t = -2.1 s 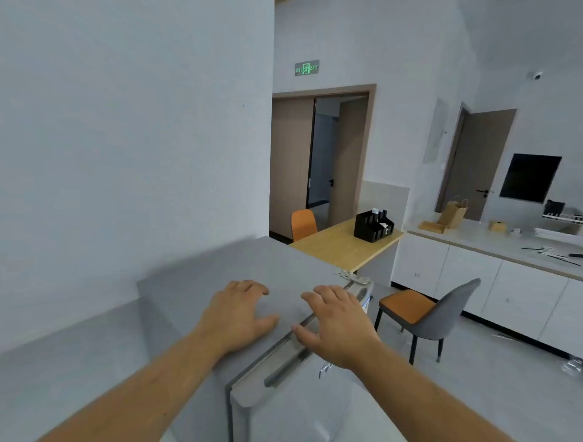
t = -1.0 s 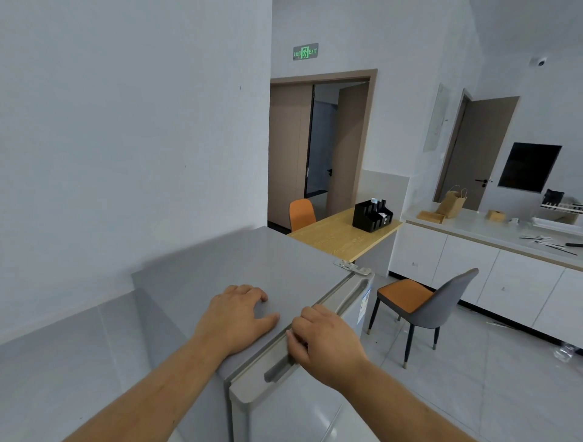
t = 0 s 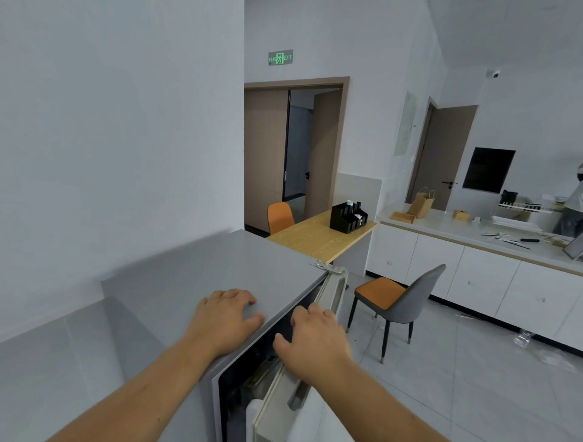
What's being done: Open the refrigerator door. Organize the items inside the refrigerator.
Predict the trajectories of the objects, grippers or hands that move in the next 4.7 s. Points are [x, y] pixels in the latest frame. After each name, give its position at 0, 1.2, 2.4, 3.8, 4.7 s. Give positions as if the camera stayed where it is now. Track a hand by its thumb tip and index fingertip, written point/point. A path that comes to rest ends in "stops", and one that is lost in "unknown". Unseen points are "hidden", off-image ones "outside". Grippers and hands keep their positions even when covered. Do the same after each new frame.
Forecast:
grey refrigerator door: [305, 383] [394, 392] [413, 391] [364, 345] [364, 345]
white milk carton with yellow label: hidden [277, 393] [277, 393] [269, 377] [282, 359]
left hand: [261, 312]/[253, 299] [263, 311]/[254, 297] [280, 325]/[272, 313] [273, 390]/[250, 372] [304, 375]/[281, 368]
right hand: [278, 334]/[295, 324] [410, 354]/[398, 321] [421, 344]/[420, 314] [267, 365]/[275, 378] [290, 354]/[289, 353]

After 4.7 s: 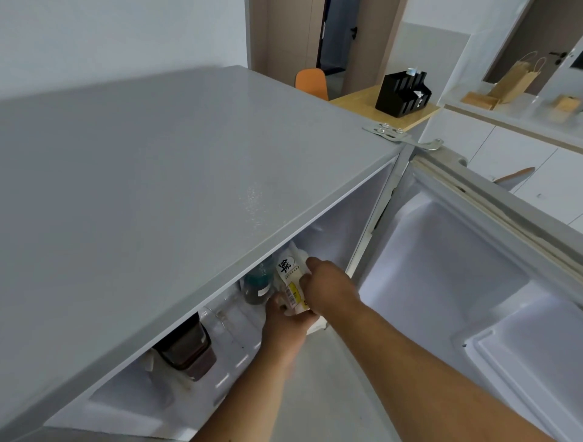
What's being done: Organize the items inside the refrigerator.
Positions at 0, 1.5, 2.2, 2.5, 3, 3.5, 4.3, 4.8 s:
white milk carton with yellow label: [293, 281] [293, 267] stops
clear plastic cup: hidden [265, 271] [273, 320] [274, 319] [264, 319] [268, 336] [269, 328] [260, 332]
clear plastic cup: [221, 313] [221, 313] [221, 313] [221, 313] [215, 318] [245, 319] [269, 308] [266, 313]
left hand: [325, 312]/[291, 290] [243, 266]/[240, 261] [260, 323]/[256, 323] [260, 321]/[256, 323] [261, 334]/[233, 320] [250, 341]/[241, 323] [262, 336]/[267, 317] [241, 328]/[250, 332]
right hand: [307, 275]/[306, 271] [281, 252]/[276, 253] [295, 308]/[291, 311] [295, 308]/[289, 312] [274, 316]/[266, 315] [262, 306]/[271, 296] [258, 322]/[271, 284] [257, 309]/[266, 291]

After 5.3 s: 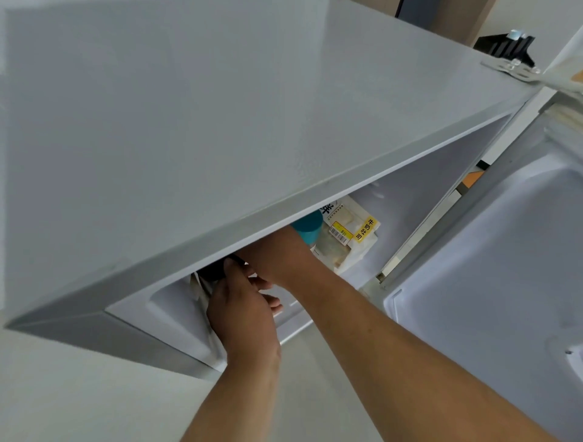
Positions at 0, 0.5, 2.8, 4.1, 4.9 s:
clear plastic cup: hidden hidden [319, 272] hidden [331, 277]
dark brown lidded container: [221, 271] [272, 256] [277, 256] stops
dark brown lidded container: [242, 300] [242, 300] [220, 290] [251, 286] [244, 276]
left hand: [228, 263]/[257, 272] [287, 250]/[305, 255] [243, 303]/[252, 297] [282, 296]/[247, 286] [326, 318]/[308, 281]
right hand: [239, 244]/[248, 259] [294, 228]/[296, 246] [238, 289]/[230, 269] [281, 276]/[275, 252] [332, 283]/[342, 252]

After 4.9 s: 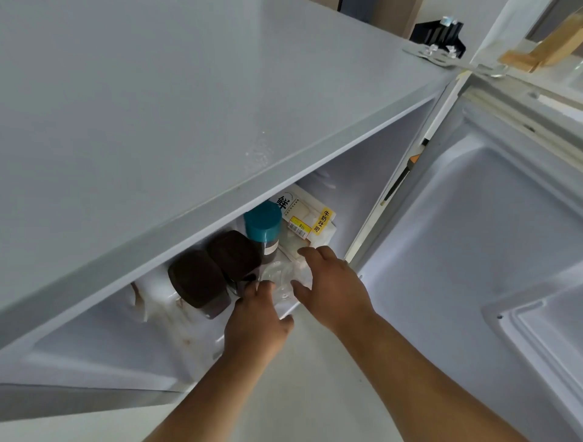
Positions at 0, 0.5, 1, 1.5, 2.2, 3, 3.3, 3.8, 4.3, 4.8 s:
clear plastic cup: [276, 285] [290, 280] [290, 281] [292, 294] [292, 353] outside outside outside outside [119, 423]
clear plastic cup: [291, 273] [322, 289] [327, 302] [326, 309] [346, 332] outside outside outside outside [144, 437]
left hand: [292, 314]/[271, 280] [294, 297]/[287, 251] [289, 299]/[286, 263] [301, 320]/[292, 273] [296, 372]/[297, 310] outside/[300, 412] outside outside outside/[133, 415] [127, 439]/[147, 377]
right hand: [292, 279]/[299, 247] [314, 298]/[323, 266] [317, 309]/[326, 276] [319, 315]/[329, 281] [338, 342]/[347, 303] outside/[363, 416] outside/[332, 437] outside outside/[160, 425] outside/[153, 411]

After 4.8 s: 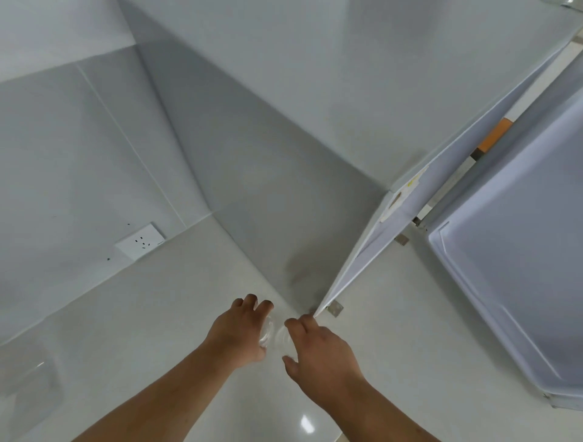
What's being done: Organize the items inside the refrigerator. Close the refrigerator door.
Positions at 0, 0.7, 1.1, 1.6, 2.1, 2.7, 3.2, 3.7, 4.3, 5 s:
grey refrigerator door: [528, 246] [528, 246] [528, 246] [528, 246] [528, 246] [528, 246] [528, 246] [526, 242] [524, 247] [475, 240]
clear plastic cup: [263, 332] [250, 336] [249, 340] [248, 346] [248, 346] hidden hidden hidden hidden hidden
clear plastic cup: [287, 341] [275, 339] [275, 341] [282, 348] hidden hidden hidden hidden hidden hidden
left hand: [263, 348]/[268, 305] [251, 353]/[255, 314] [250, 354]/[255, 313] [267, 363]/[257, 319] [368, 376]/[345, 334] outside/[532, 235] outside [553, 84]/[547, 44] [539, 65]/[542, 40] [552, 54]/[545, 35]
right hand: [286, 353]/[290, 323] [274, 351]/[276, 321] [276, 354]/[277, 323] [285, 366]/[288, 324] [378, 365]/[386, 333] outside outside outside outside outside

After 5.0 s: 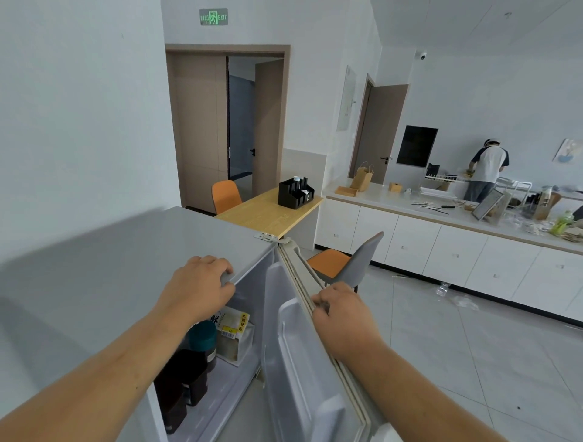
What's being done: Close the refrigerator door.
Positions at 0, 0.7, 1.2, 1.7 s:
grey refrigerator door: [310, 355] [269, 358] [244, 363] [238, 368]
right hand: [320, 304]/[310, 301] [275, 313]/[268, 319] [235, 303]/[239, 310] [224, 299]/[228, 301]

